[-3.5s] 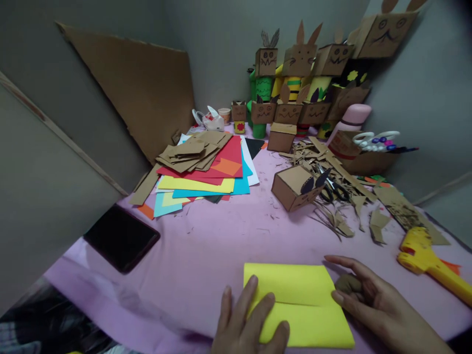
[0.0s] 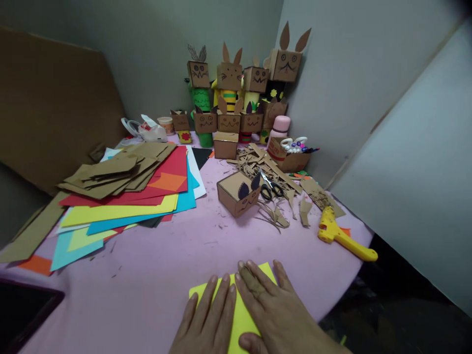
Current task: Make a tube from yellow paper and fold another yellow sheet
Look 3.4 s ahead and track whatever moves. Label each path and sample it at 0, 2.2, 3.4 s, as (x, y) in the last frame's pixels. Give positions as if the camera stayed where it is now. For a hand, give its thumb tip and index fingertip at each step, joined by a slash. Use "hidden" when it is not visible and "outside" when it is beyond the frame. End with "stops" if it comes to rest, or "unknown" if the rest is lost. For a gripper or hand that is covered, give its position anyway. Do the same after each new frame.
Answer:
yellow paper tube: (240, 308) (235, 316) outside
left hand: (231, 333)/(233, 296) (196, 343)/(206, 323) outside
right hand: (235, 342)/(231, 281) (280, 308)/(276, 318) outside

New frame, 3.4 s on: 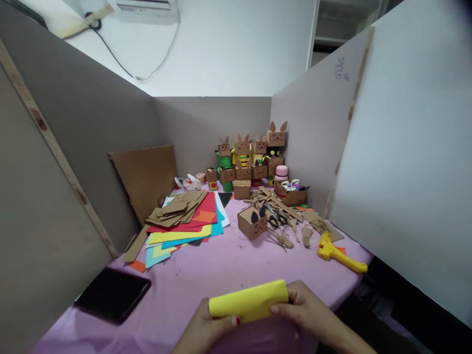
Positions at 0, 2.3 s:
yellow paper tube: (249, 301) (253, 289)
left hand: (245, 319)/(250, 308) (238, 278)/(246, 288)
right hand: (266, 308)/(261, 314) (275, 268)/(264, 287)

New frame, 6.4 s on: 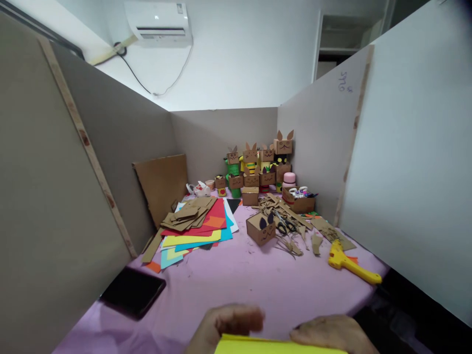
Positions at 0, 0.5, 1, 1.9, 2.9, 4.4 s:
yellow paper tube: (277, 346) (282, 353) (279, 329) (279, 340) (273, 326) (268, 327)
left hand: (243, 321)/(252, 313) outside unknown

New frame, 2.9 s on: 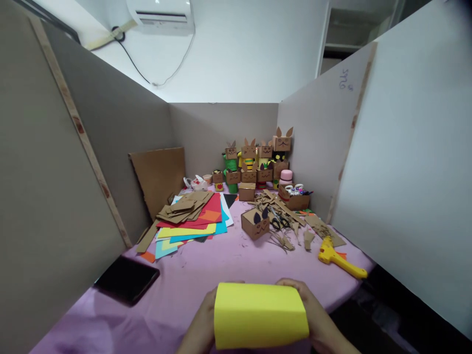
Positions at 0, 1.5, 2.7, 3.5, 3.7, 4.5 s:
yellow paper tube: (260, 315) (256, 315) (252, 290) (252, 294) (251, 290) (245, 316)
left hand: (243, 302)/(251, 298) (238, 303)/(242, 307) (237, 282)/(231, 271) (243, 289)/(224, 266) (242, 285)/(224, 266) (212, 272)/(236, 274)
right hand: (279, 302)/(275, 300) (272, 308)/(273, 316) (274, 272)/(270, 265) (265, 286)/(271, 268) (274, 279)/(272, 266) (278, 307)/(261, 298)

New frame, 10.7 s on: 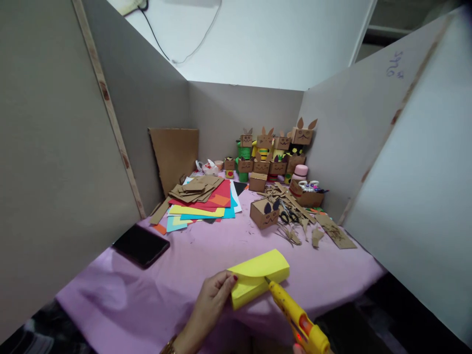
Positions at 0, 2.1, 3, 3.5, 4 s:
left hand: (239, 276)/(239, 294) (238, 274)/(237, 290) (238, 276)/(236, 293) (239, 271)/(238, 288) (240, 270)/(242, 281)

